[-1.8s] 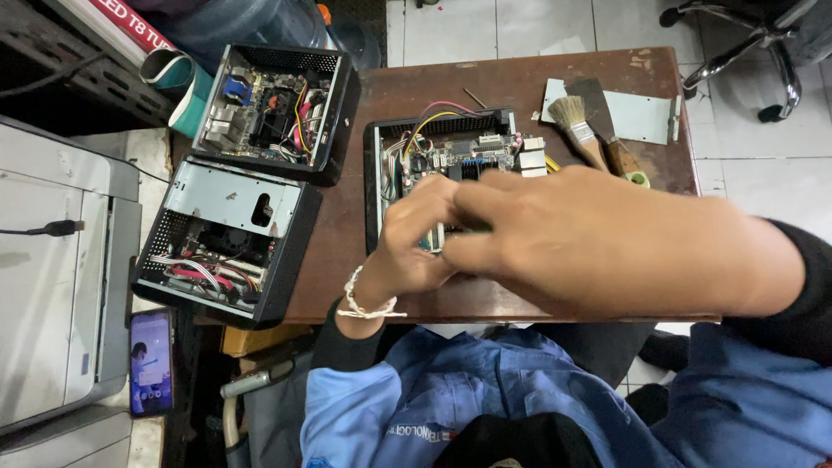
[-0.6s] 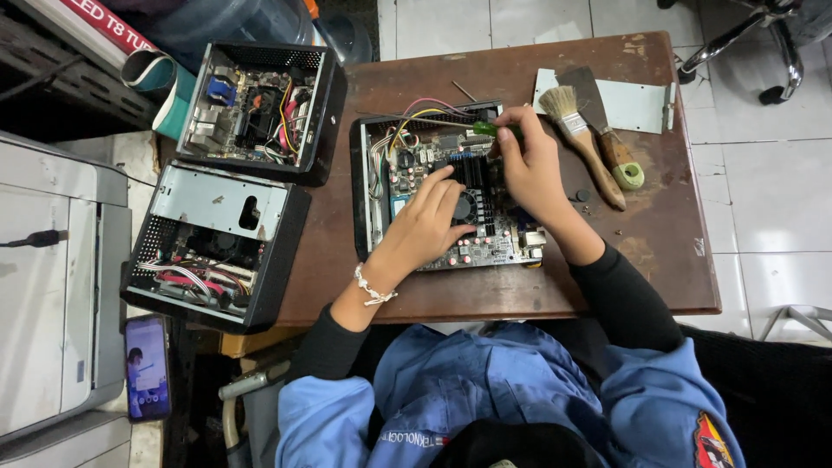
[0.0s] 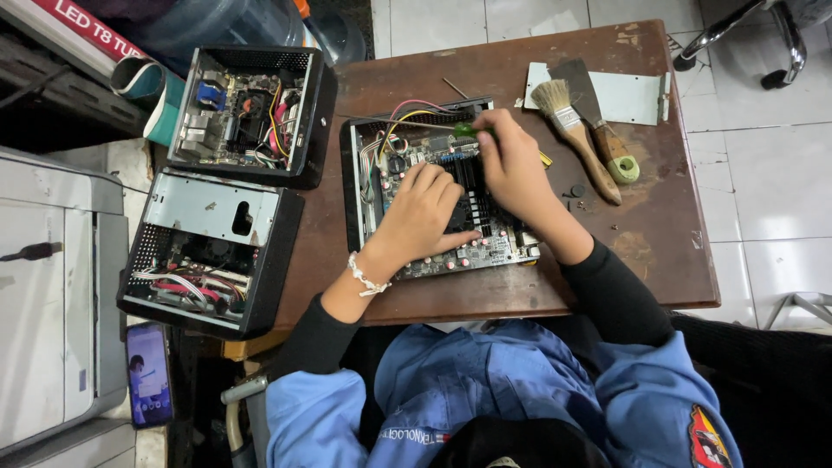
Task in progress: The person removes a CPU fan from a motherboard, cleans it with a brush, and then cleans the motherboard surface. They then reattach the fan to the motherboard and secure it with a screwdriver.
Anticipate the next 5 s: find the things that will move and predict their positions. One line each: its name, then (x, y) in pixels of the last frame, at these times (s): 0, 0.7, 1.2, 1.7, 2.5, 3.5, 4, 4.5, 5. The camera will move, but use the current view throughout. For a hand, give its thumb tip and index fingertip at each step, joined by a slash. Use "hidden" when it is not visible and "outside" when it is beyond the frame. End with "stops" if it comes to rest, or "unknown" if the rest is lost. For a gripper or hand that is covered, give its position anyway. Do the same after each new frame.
small black CPU fan: (458, 212) (449, 207) (452, 209) (449, 210) (443, 208) (446, 210) (471, 160) (532, 158) (527, 176)
long screwdriver with green handle: (450, 127) (444, 127) (443, 128) (458, 126) (482, 160) stops
left hand: (481, 236)/(458, 192) (476, 225)/(466, 185) (469, 233)/(459, 181) (468, 234)/(459, 180) (443, 252)/(424, 171) (442, 250)/(424, 173) (441, 245)/(421, 171) (442, 243)/(421, 167) (441, 236)/(422, 169)
right hand: (485, 136)/(477, 128) (480, 138)/(473, 130) (476, 139)/(469, 131) (487, 132)/(483, 110) (435, 228)/(434, 180) (432, 223)/(433, 209) (464, 188)/(465, 151) (539, 168)/(544, 148) (526, 196)/(540, 163)

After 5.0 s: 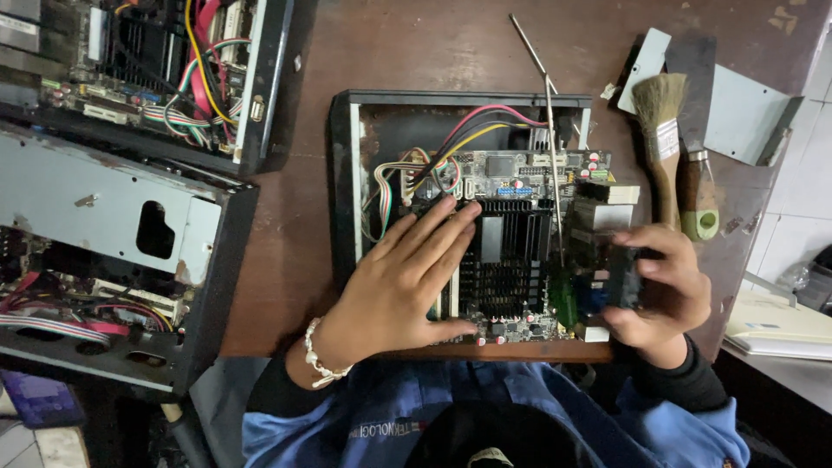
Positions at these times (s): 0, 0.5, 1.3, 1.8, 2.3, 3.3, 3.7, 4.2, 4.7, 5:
small black CPU fan: (620, 278) (606, 279) (608, 278) (615, 299) (575, 339) (520, 334) (514, 332) (505, 353) (510, 353) (512, 349)
left hand: (480, 328)/(471, 229) (486, 329)/(474, 228) (489, 331)/(475, 228) (490, 360)/(483, 237) (530, 340)/(534, 297) (506, 337)/(525, 335) (512, 344)/(518, 338) (535, 379)/(532, 348) (533, 357)/(541, 346) (531, 355)/(551, 347)
right hand: (614, 312)/(646, 267) (589, 307)/(621, 278) (581, 306)/(613, 273) (576, 333)/(600, 281) (537, 355)/(588, 322) (553, 345)/(555, 312) (556, 340)/(558, 300) (538, 360)/(543, 338) (542, 364)/(534, 364) (534, 356)/(538, 353)

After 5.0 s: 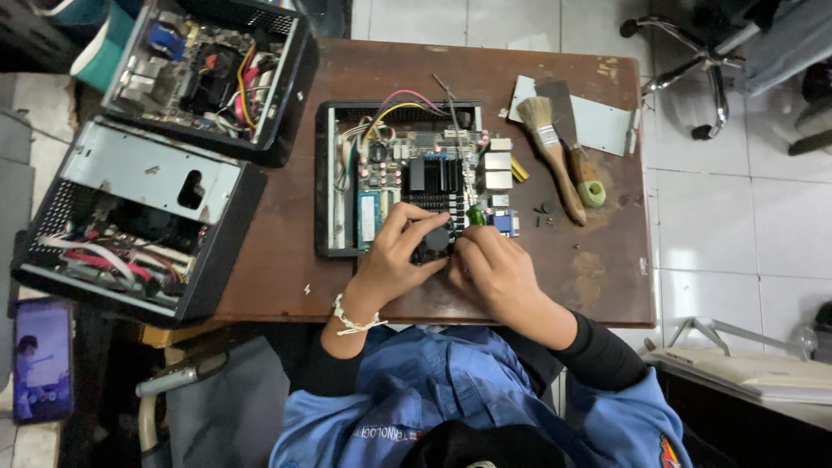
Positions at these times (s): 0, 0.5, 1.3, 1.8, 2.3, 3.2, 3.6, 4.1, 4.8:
small black CPU fan: (434, 241) (439, 241) (436, 256) (438, 252) (440, 252) (444, 250) (446, 244) (443, 231) (428, 177)
left hand: (452, 250)/(452, 214) (455, 258)/(449, 205) (456, 273)/(424, 238) (456, 272)/(424, 227) (454, 267)/(429, 243) (441, 264)/(426, 216) (445, 260)/(432, 212) (446, 249)/(437, 194) (421, 205)/(424, 133)
right hand: (456, 253)/(456, 247) (551, 222)/(550, 215) (474, 268)/(440, 262) (473, 268)/(449, 235) (428, 277)/(426, 264) (461, 260)/(454, 251) (466, 256)/(458, 249) (452, 252)/(453, 246) (534, 231)/(542, 231)

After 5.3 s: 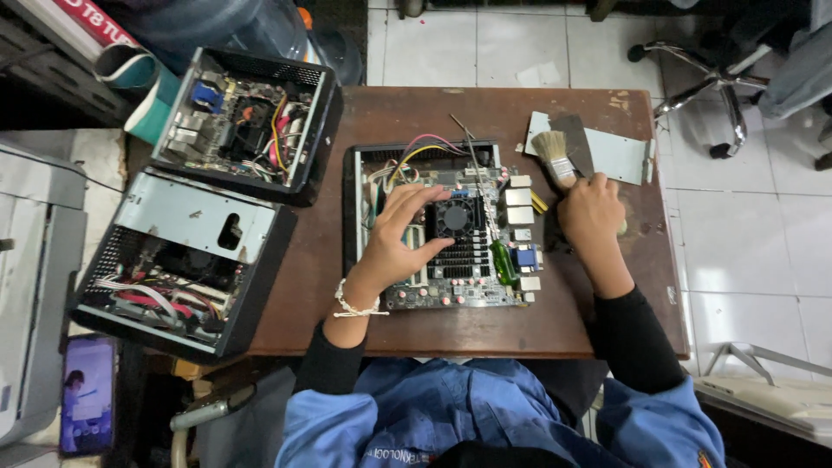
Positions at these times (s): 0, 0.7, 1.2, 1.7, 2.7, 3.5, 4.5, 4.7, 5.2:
small black CPU fan: (454, 217) (443, 216) (437, 210) (439, 215) (426, 212) (426, 225) (406, 219) (400, 224) (391, 227)
wooden-handled paintbrush: (567, 179) (586, 175) (499, 266) (481, 238) (529, 231) (554, 222) (527, 214) (518, 229) (434, 291)
left hand: (454, 235)/(443, 180) (446, 243)/(443, 191) (441, 232)/(404, 162) (443, 237)/(414, 173) (433, 229)/(396, 169) (435, 240)/(432, 213) (413, 220)/(403, 219) (406, 221)/(401, 221) (353, 204)/(399, 204)
right hand: (570, 199)/(583, 193) (562, 175)/(569, 183) (516, 289)/(489, 301) (495, 250)/(471, 255) (555, 232)/(529, 226) (595, 210)/(562, 224) (550, 217)/(538, 223) (554, 265)/(535, 242) (447, 329)/(455, 315)

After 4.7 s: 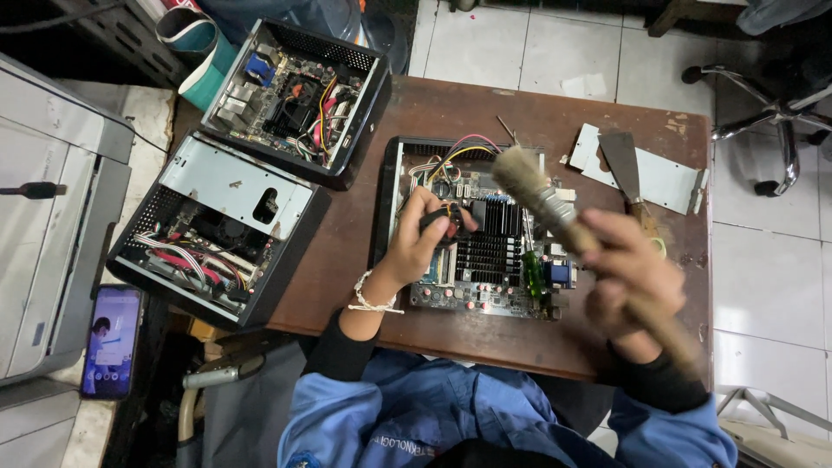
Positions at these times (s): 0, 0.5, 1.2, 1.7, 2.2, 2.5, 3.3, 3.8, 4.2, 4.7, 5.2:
small black CPU fan: (442, 222) (430, 224) (428, 230) (431, 229) (435, 229) (431, 230) (432, 235) (438, 232) (438, 229) (427, 218) (422, 207)
wooden-handled paintbrush: (589, 250) (499, 302) (520, 282) (509, 288) (504, 301) (504, 294) (560, 279) (554, 266) (567, 241) (542, 263) (495, 282)
left hand: (449, 220)/(442, 219) (396, 195)/(440, 201) (407, 202)/(458, 215) (403, 206)/(465, 224) (399, 200)/(456, 217) (404, 207)/(459, 220) (388, 208)/(455, 217) (434, 219)/(460, 205) (406, 218)/(455, 215) (402, 194)/(449, 196) (399, 185)/(435, 181)
right hand: (604, 289)/(583, 261) (484, 337)/(492, 323) (497, 294)/(509, 292) (497, 300)/(483, 297) (489, 307)/(476, 306) (488, 303)/(476, 299) (538, 286)/(530, 275) (538, 270)/(534, 263) (553, 251)/(551, 244) (539, 277)/(531, 269) (486, 299)/(475, 293)

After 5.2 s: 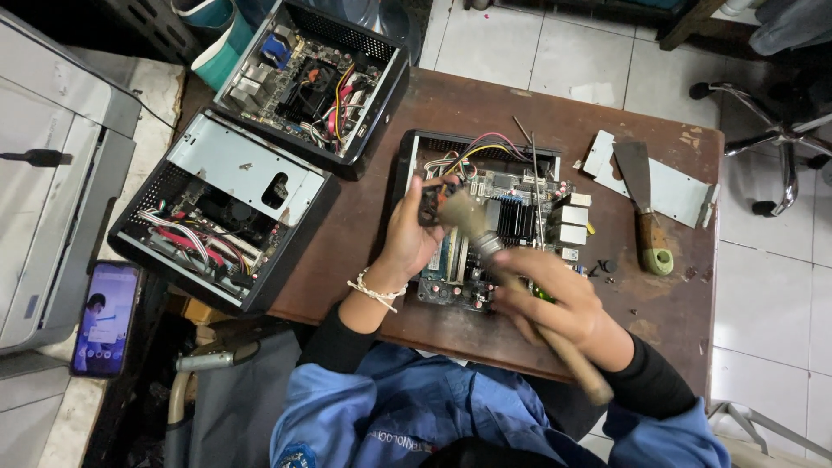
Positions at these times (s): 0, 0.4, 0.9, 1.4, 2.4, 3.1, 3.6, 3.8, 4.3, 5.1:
small black CPU fan: (437, 204) (439, 225) (446, 238) (456, 218) (456, 211) (457, 213) (455, 223) (454, 220) (454, 220) (463, 222)
wooden-handled paintbrush: (514, 283) (567, 275) (570, 272) (587, 258) (518, 294) (527, 291) (537, 277) (537, 281) (526, 284) (560, 270)
left hand: (416, 180)/(451, 179) (434, 188)/(463, 197) (448, 199)/(465, 209) (473, 214)/(469, 201) (439, 199)/(478, 197) (431, 197)/(483, 196) (430, 204)/(479, 201) (425, 201)/(477, 195) stops
right hand: (503, 300)/(493, 293) (559, 290)/(551, 281) (558, 286)/(549, 281) (575, 259)/(567, 254) (506, 300)/(496, 296) (513, 299)/(502, 295) (526, 285)/(521, 272) (525, 288)/(520, 277) (508, 293)/(503, 285) (544, 276)/(542, 266)

